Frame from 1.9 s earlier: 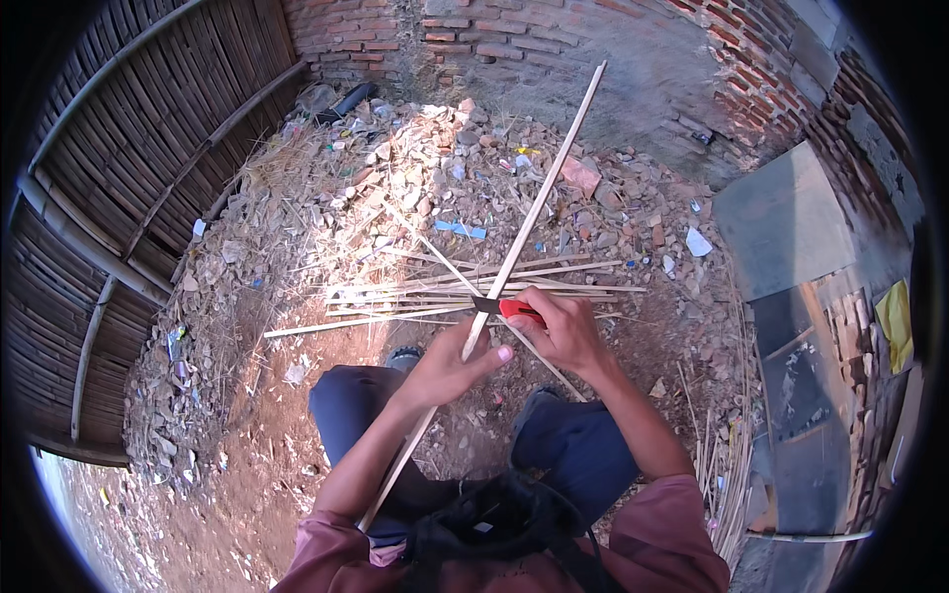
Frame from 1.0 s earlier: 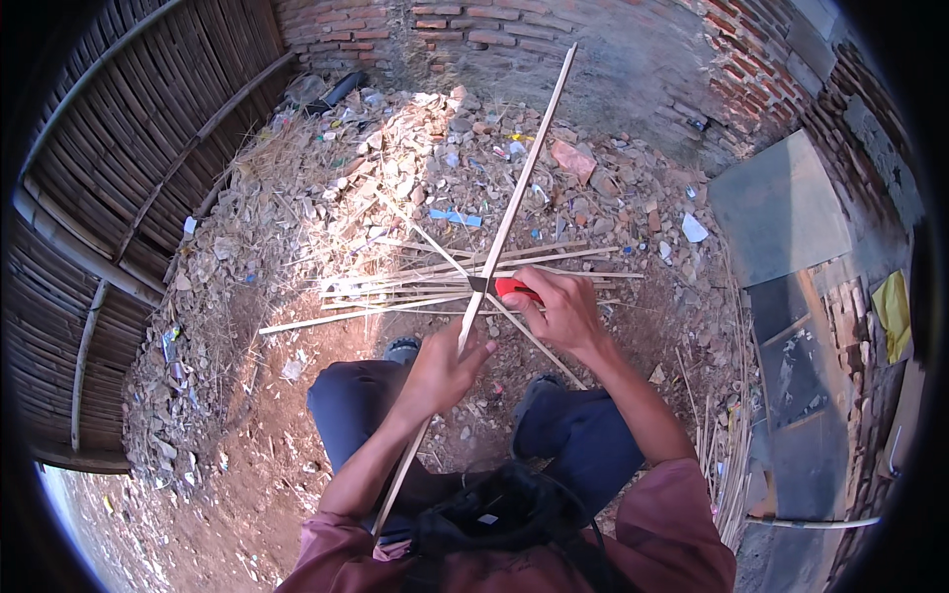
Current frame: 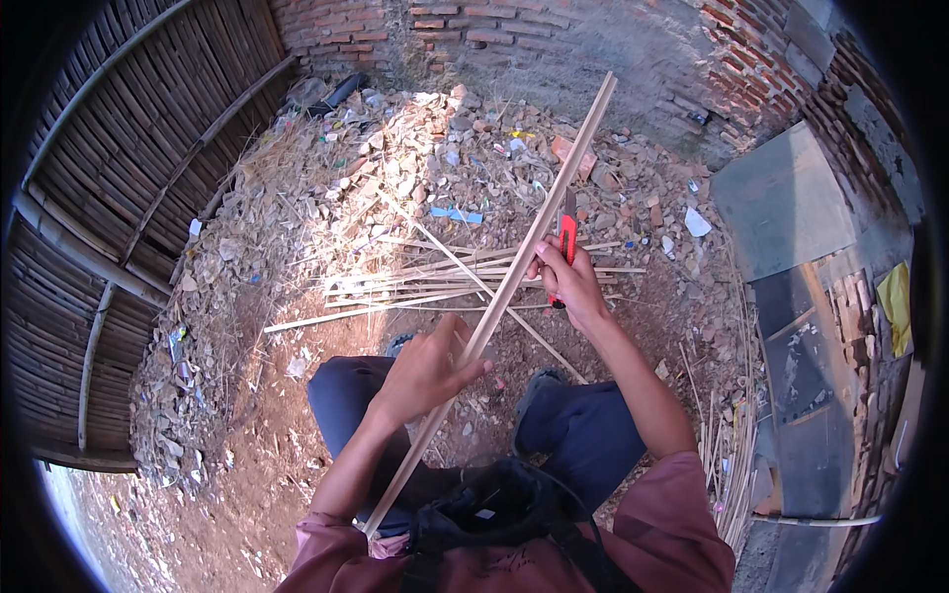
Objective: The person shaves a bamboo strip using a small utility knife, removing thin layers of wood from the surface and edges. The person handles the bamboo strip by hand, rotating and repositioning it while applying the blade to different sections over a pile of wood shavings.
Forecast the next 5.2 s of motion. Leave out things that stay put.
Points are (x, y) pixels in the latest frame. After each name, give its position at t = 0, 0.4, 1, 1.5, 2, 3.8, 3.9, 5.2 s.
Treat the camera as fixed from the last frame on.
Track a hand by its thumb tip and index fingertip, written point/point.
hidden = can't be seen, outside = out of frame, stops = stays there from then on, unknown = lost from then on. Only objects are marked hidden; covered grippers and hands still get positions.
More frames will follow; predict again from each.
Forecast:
long flat bamboo strip: (497, 307) (487, 308) (467, 296) (470, 300) (472, 304) (473, 303) (473, 303) (481, 305)
red utility knife: (568, 242) (545, 253) (499, 306) (499, 304) (524, 249) (506, 290) (505, 290) (515, 279)
left hand: (490, 364)/(459, 338) (485, 342)/(478, 320) (498, 318)/(492, 315) (493, 318)/(485, 320) (493, 329)/(474, 337) (481, 315)/(483, 312) (481, 315)/(482, 312) (481, 325)/(472, 325)
right hand: (539, 245)/(530, 256) (535, 264)/(528, 255) (496, 317)/(502, 301) (495, 314)/(503, 303) (516, 258)/(522, 252) (500, 302)/(509, 287) (499, 303)/(508, 289) (512, 277)/(521, 268)

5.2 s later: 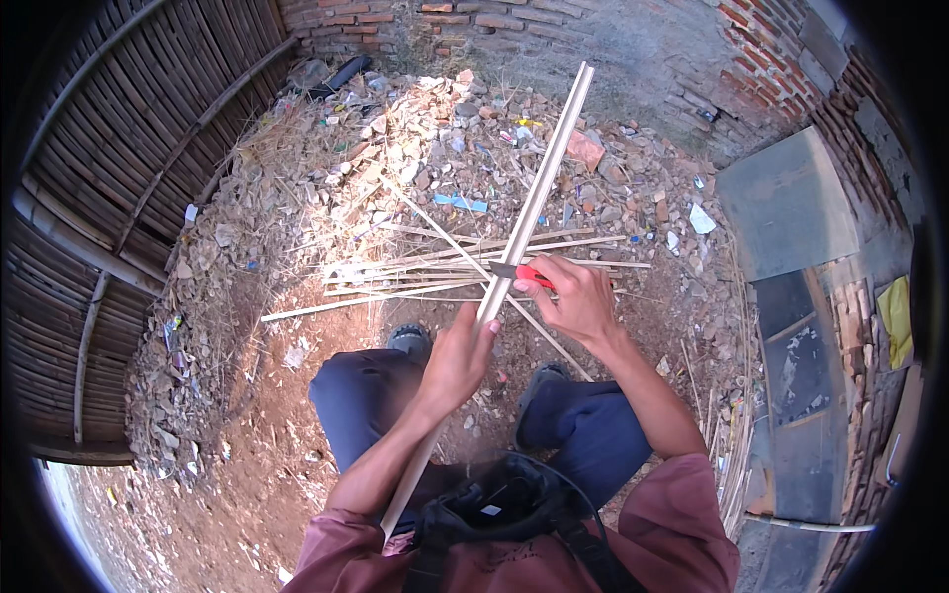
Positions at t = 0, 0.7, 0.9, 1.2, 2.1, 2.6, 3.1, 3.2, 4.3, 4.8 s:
long flat bamboo strip: (492, 301) (501, 312) (491, 306) (484, 306) (482, 306) (480, 306) (489, 313) (510, 328) (493, 318) (485, 309)
red utility knife: (529, 276) (569, 246) (547, 267) (519, 289) (514, 297) (514, 290) (570, 220) (612, 197) (561, 255) (515, 289)
left hand: (493, 322)/(482, 322) (500, 333)/(488, 337) (484, 317)/(490, 319) (490, 317)/(485, 296) (497, 322)/(484, 304) (495, 316)/(481, 300) (501, 336)/(489, 317) (513, 353)/(501, 332) (505, 327)/(496, 314) (489, 314)/(493, 328)
right hand: (527, 274)/(535, 264) (559, 250)/(568, 247) (539, 272)/(550, 268) (512, 297)/(523, 288) (506, 308)/(518, 297) (503, 300)/(512, 288) (562, 224)/(571, 226) (603, 203)/(605, 208) (541, 262)/(539, 256) (505, 303)/(517, 292)

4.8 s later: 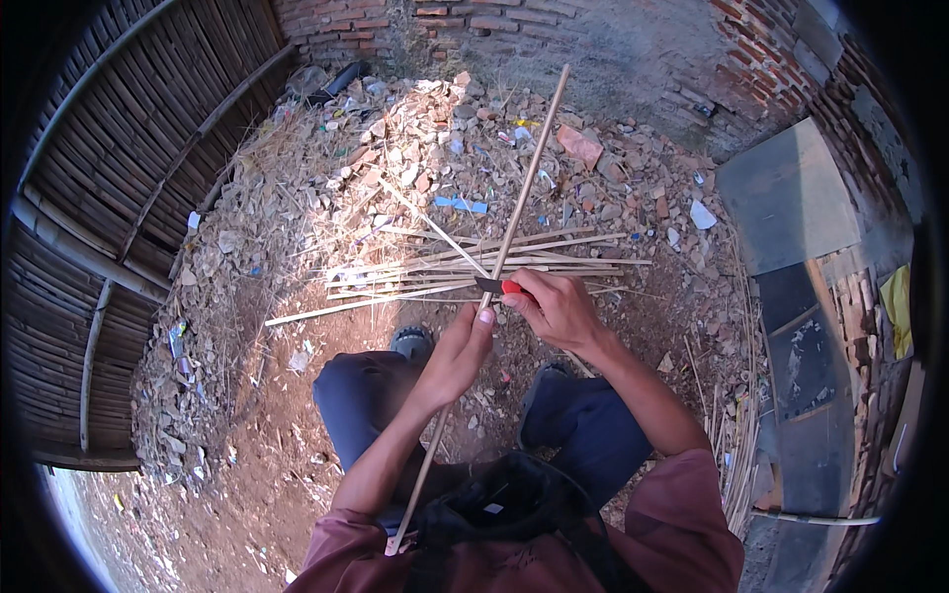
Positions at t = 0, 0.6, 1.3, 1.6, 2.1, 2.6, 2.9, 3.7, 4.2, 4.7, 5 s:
long flat bamboo strip: (483, 308) (481, 318) (498, 327) (504, 331) (494, 330) (492, 339) (486, 340) (488, 346) (488, 344) stops
red utility knife: (513, 288) (528, 267) (587, 233) (594, 234) (571, 247) (563, 261) (547, 255) (564, 235) (545, 259) (532, 267) (536, 259)
left hand: (488, 313)/(492, 326) (491, 319)/(475, 332) (497, 335)/(492, 355) (503, 327)/(507, 348) (482, 307)/(510, 344) (486, 308)/(513, 340) (483, 310)/(505, 341) (488, 315)/(504, 352) (484, 310)/(516, 332) (492, 315)/(504, 337) (490, 313)/(499, 338)
right hand: (503, 301)/(515, 291) (520, 273)/(531, 265) (578, 217)/(566, 226) (561, 232)/(557, 230) (543, 251)/(536, 247) (535, 267)/(531, 259) (539, 261)/(542, 254) (555, 243)/(562, 240) (535, 267)/(547, 260) (525, 276)/(538, 269) (526, 268)/(538, 259)

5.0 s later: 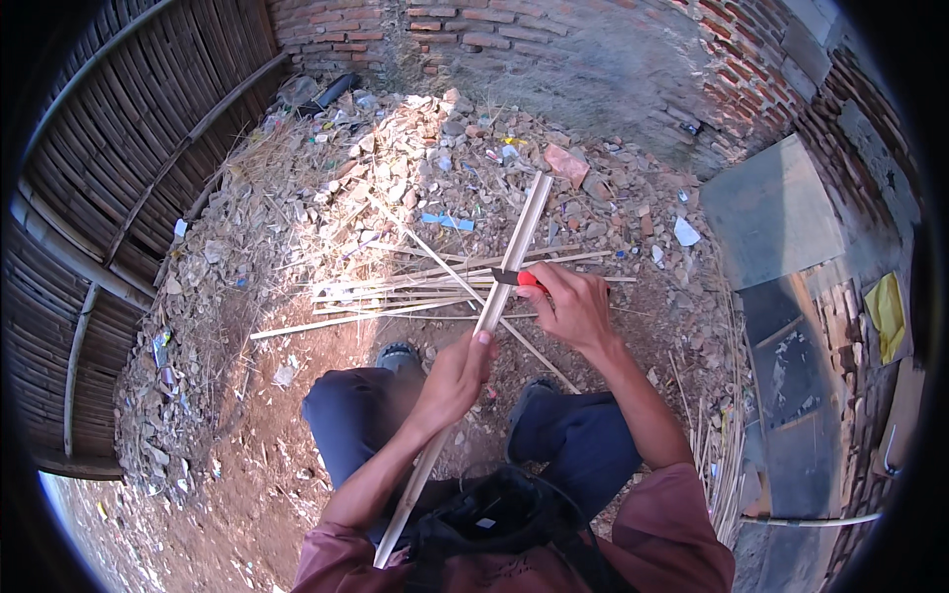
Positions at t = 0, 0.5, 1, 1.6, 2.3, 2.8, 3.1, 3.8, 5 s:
long flat bamboo strip: (473, 365) (486, 373) (467, 367) (466, 364) (462, 374) (460, 379) (462, 362) (481, 364) (460, 370)
red utility knife: (528, 279) (611, 208) (592, 236) (514, 301) (542, 241) (562, 222) (576, 202) (600, 243) (511, 316)
left hand: (483, 331)/(491, 356) (501, 353)/(497, 380) (470, 330)/(488, 349) (489, 338)/(481, 351) (493, 350)/(473, 354) (499, 341)/(479, 343) (504, 348)/(488, 341) (493, 349)/(485, 381) (495, 346)/(500, 348)
right hand: (519, 288)/(530, 279) (610, 211)/(609, 215) (586, 240)/(581, 244) (504, 313)/(512, 298) (532, 244)/(540, 241) (553, 222)/(562, 221) (592, 206)/(593, 212) (584, 229)/(564, 226) (498, 332)/(509, 314)

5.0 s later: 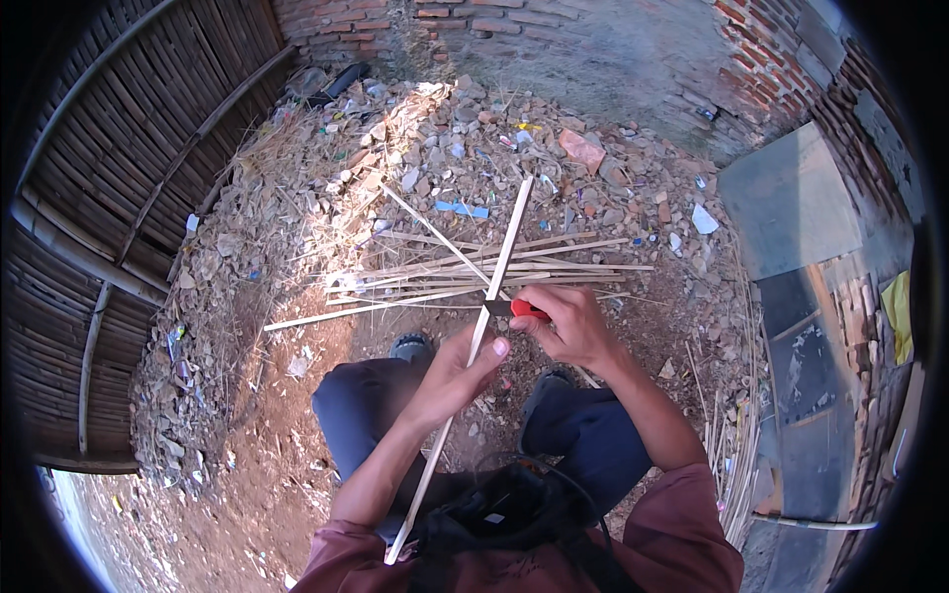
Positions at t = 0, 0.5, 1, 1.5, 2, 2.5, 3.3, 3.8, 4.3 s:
red utility knife: (522, 308) (512, 311) (715, 73) (637, 198) (516, 291) (513, 304) (551, 237) (602, 222) (571, 249)
left hand: (505, 340)/(511, 341) (505, 333)/(505, 330) (507, 332)/(490, 349) (490, 332)/(476, 359) (485, 318)/(488, 349) (504, 332)/(499, 325) (498, 353)/(489, 347) (512, 359)/(492, 365) (475, 309)/(482, 365)
right hand: (508, 325)/(520, 306) (502, 326)/(511, 311) (725, 88)/(752, 45) (658, 167)/(617, 151) (509, 303)/(517, 289) (504, 316)/(511, 303) (540, 243)/(548, 243) (595, 214)/(597, 225) (552, 236)/(541, 235)

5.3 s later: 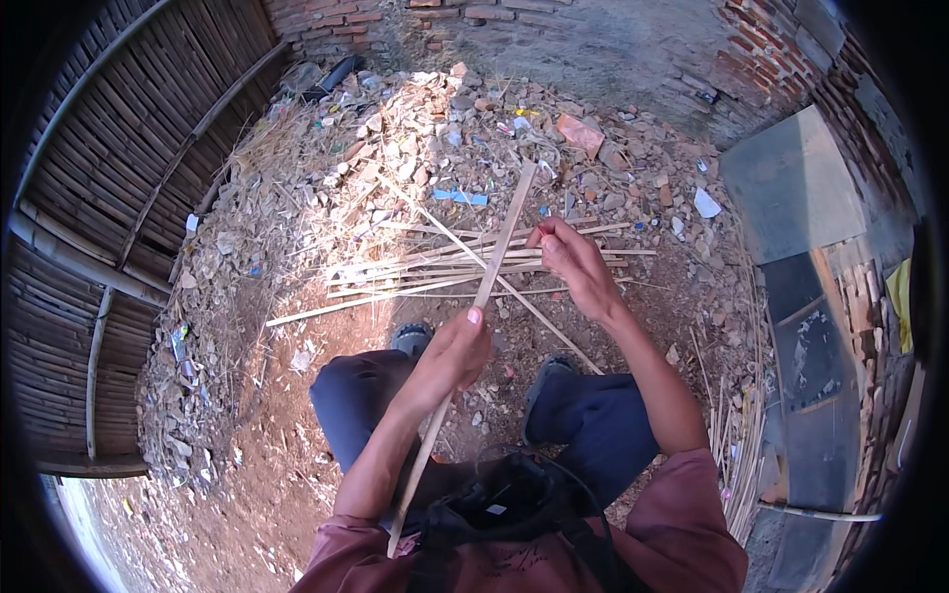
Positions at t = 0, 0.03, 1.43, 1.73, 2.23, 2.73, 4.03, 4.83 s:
long flat bamboo strip: (463, 354) (461, 355) (458, 368) (454, 353) (463, 350) (419, 335) (464, 349) (452, 353)
red utility knife: (541, 234) (538, 238) (564, 193) (607, 216) (559, 231) (540, 247) (521, 270) (494, 304)
left hand: (478, 309)/(486, 344) (480, 310)/(486, 342) (500, 332)/(475, 357) (483, 313)/(475, 351) (463, 309)/(488, 358) (422, 288)/(456, 324) (497, 311)/(499, 321) (508, 333)/(489, 313)
right hand: (538, 243)/(535, 243) (535, 247)/(531, 248) (556, 192)/(561, 197) (607, 209)/(607, 214) (546, 241)/(548, 239) (529, 260)/(533, 243) (510, 283)/(522, 270) (488, 318)/(499, 305)

